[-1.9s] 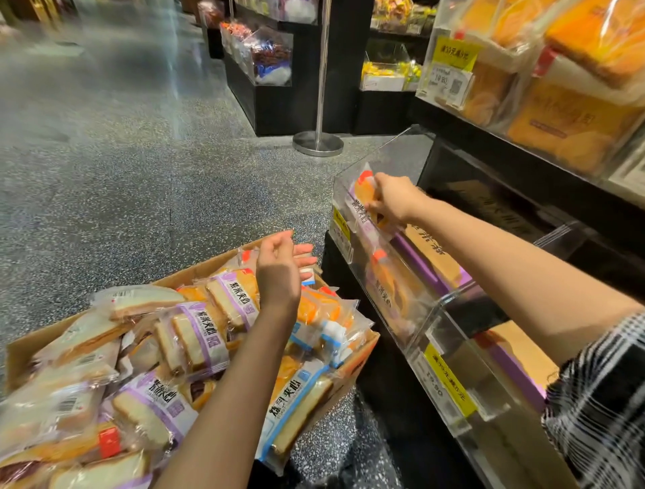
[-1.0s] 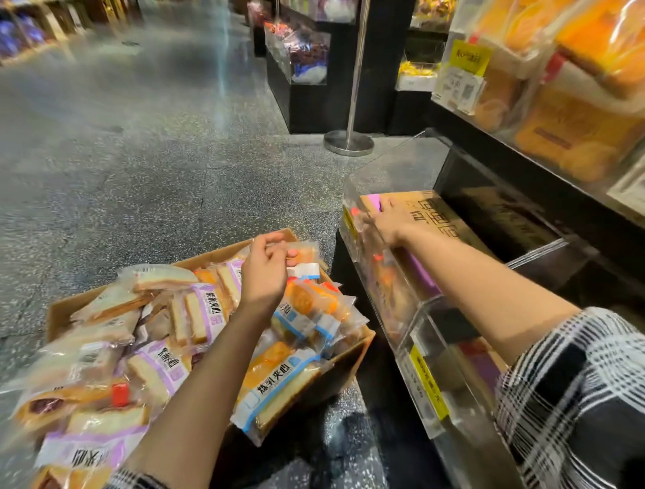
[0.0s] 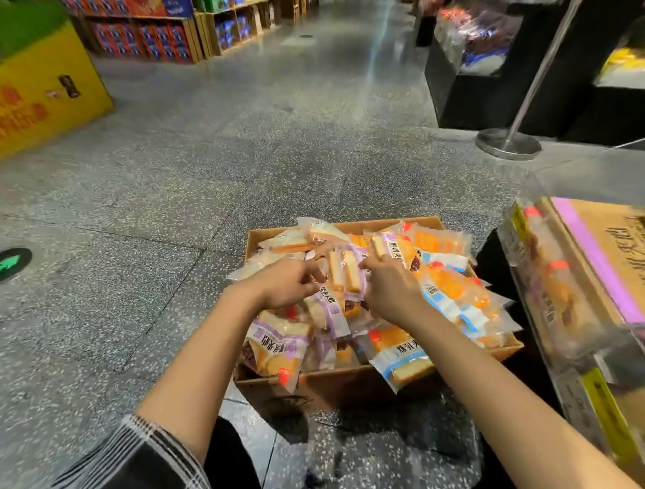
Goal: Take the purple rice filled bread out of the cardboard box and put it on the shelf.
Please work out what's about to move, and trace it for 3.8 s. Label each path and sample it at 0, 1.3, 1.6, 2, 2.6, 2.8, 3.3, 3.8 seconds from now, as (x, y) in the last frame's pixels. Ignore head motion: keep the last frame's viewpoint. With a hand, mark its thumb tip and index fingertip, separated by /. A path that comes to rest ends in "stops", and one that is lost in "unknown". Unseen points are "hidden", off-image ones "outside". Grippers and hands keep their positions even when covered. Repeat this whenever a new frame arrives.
purple rice bread pack: (343, 270) (317, 250) (315, 248) (343, 243) (448, 208) (476, 216) (503, 224) (513, 219)
purple rice bread pack: (393, 252) (391, 255) (389, 255) (400, 257) (579, 174) (631, 198) (622, 227) (633, 207)
left hand: (316, 285)/(322, 279) (318, 243)/(306, 236) (314, 238)/(310, 231) (333, 227)/(331, 227) (438, 215)/(436, 205) (463, 219)/(462, 214) (495, 219)/(485, 210) (505, 217)/(491, 207)
right hand: (369, 288)/(361, 264) (369, 271)/(420, 236) (370, 277)/(409, 250) (387, 260)/(398, 266) (576, 181)/(580, 199) (626, 179)/(626, 193) (598, 241)/(623, 244) (617, 195)/outside

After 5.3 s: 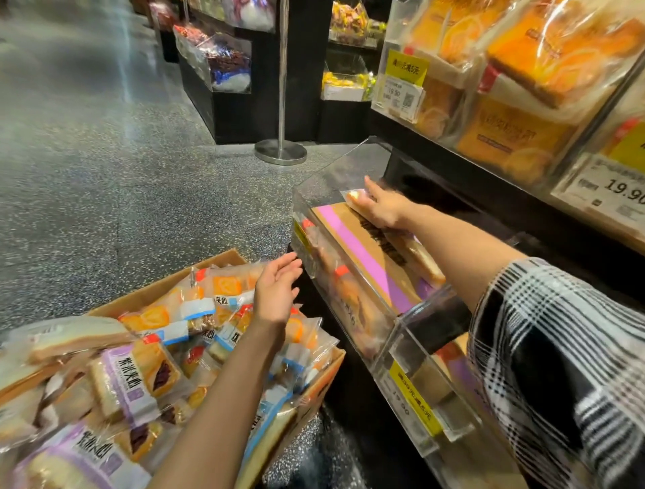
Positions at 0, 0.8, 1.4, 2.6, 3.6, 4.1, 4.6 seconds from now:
purple rice bread pack: (86, 462) (86, 462) (86, 462) outside outside outside (182, 275)
purple rice bread pack: outside outside outside outside outside (138, 309) (244, 274)
left hand: (295, 268)/(297, 253) (243, 294)/(255, 281) (39, 403)/(71, 382) outside outside outside/(21, 345) (191, 270)/(196, 280)
right hand: (354, 199)/(366, 181) (314, 181)/(311, 190) (131, 385)/(145, 340) outside outside (143, 273)/(128, 278) (253, 251)/(258, 259)

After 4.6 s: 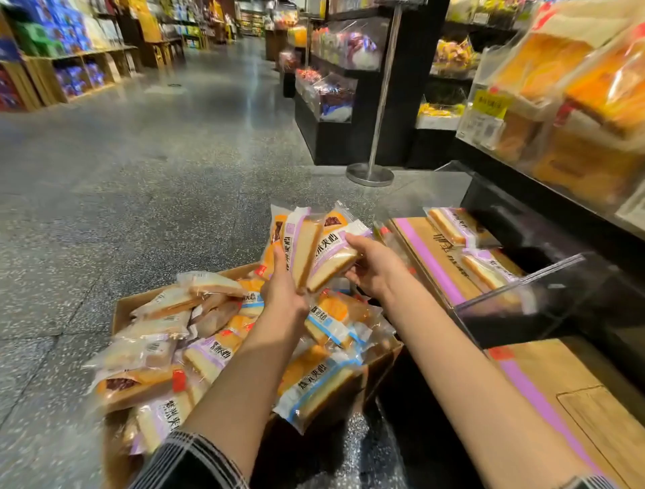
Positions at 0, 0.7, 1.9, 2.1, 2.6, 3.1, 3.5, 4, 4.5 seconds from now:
purple rice bread pack: (292, 245) (320, 237) (362, 261) (385, 253) (457, 280) (453, 273) stops
purple rice bread pack: (336, 245) (450, 210) (415, 227) stops
left hand: (296, 245)/(297, 254) (317, 239)/(313, 248) (372, 248)/(362, 247) (362, 234)/(383, 250) (346, 245)/(369, 251) (366, 265)/(380, 274) (326, 287)/(328, 291) (184, 303)/(192, 304) (142, 299)/(152, 296)
right hand: (340, 238)/(343, 245) (440, 202)/(462, 224) (368, 300)/(356, 205) (391, 290)/(380, 204) (416, 261)/(447, 256) (428, 276)/(427, 245) (378, 222)/(365, 217) (238, 285)/(233, 278) (226, 283)/(217, 272)

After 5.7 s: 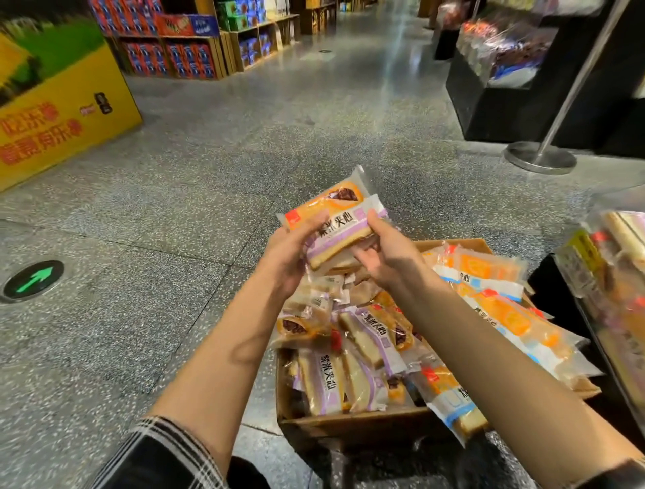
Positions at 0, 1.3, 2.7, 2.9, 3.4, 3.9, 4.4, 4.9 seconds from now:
purple rice bread pack: (335, 219) (316, 229) (574, 230) (586, 224) (622, 227) outside outside outside
purple rice bread pack: hidden (384, 225) outside outside outside outside stops
left hand: (334, 213)/(331, 216) (315, 227)/(301, 223) (546, 237)/(535, 234) (551, 232)/(547, 230) (591, 222)/(578, 223) (638, 223)/outside (640, 240)/outside (601, 269)/(610, 274)
right hand: (361, 212)/(354, 212) (405, 242)/(400, 229) outside outside outside outside outside outside

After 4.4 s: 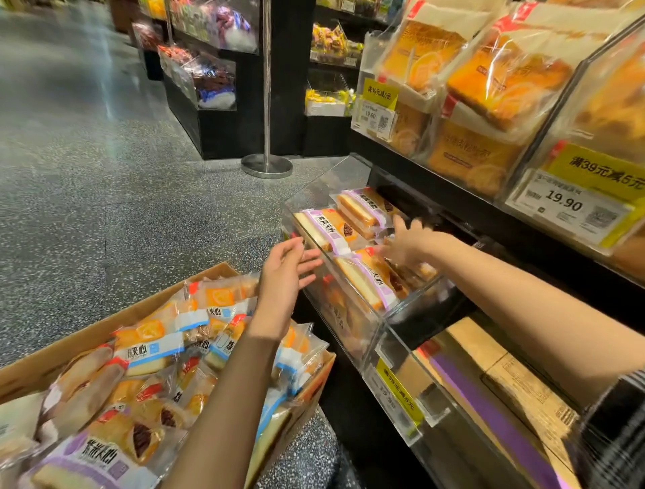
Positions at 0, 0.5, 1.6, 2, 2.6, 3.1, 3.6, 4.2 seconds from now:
purple rice bread pack: (106, 452) (106, 452) (93, 473) (59, 397) outside (53, 341) (221, 268) (264, 249)
purple rice bread pack: hidden hidden hidden (156, 441) (129, 455) (180, 370) (319, 241) (353, 204)
left hand: (299, 240)/(305, 236) (290, 270)/(296, 272) outside (27, 398)/(48, 428) outside (85, 326)/(33, 326) (202, 263)/(205, 268) (250, 246)/(236, 245)
right hand: (374, 253)/(397, 216) (360, 213)/(367, 207) (75, 472)/(111, 445) (37, 403)/(42, 392) (129, 445)/(169, 408) (183, 353)/(188, 352) (323, 218)/(322, 231) (357, 194)/(358, 197)

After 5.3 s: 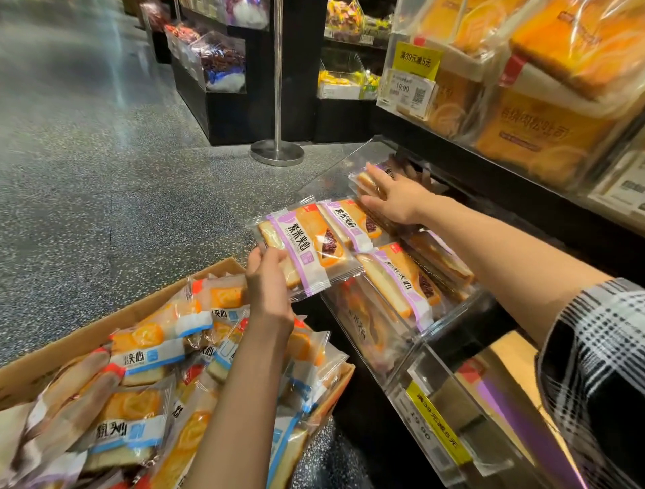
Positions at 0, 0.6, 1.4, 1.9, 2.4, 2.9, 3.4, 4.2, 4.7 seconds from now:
purple rice bread pack: (305, 248) (311, 245) (433, 237) (438, 233) (475, 247) hidden hidden hidden hidden
purple rice bread pack: (381, 181) (405, 186) (405, 186) (405, 186) (405, 186) hidden hidden hidden hidden
left hand: (283, 255)/(282, 243) (253, 224)/(286, 216) (325, 249)/(334, 242) (322, 261)/(333, 257) (232, 356)/(241, 354) outside outside outside outside
right hand: (361, 197)/(369, 163) (341, 194)/(353, 162) (452, 267)/(439, 219) (432, 248)/(456, 216) (253, 261)/(247, 274) (19, 472)/(18, 448) outside/(3, 457) outside outside

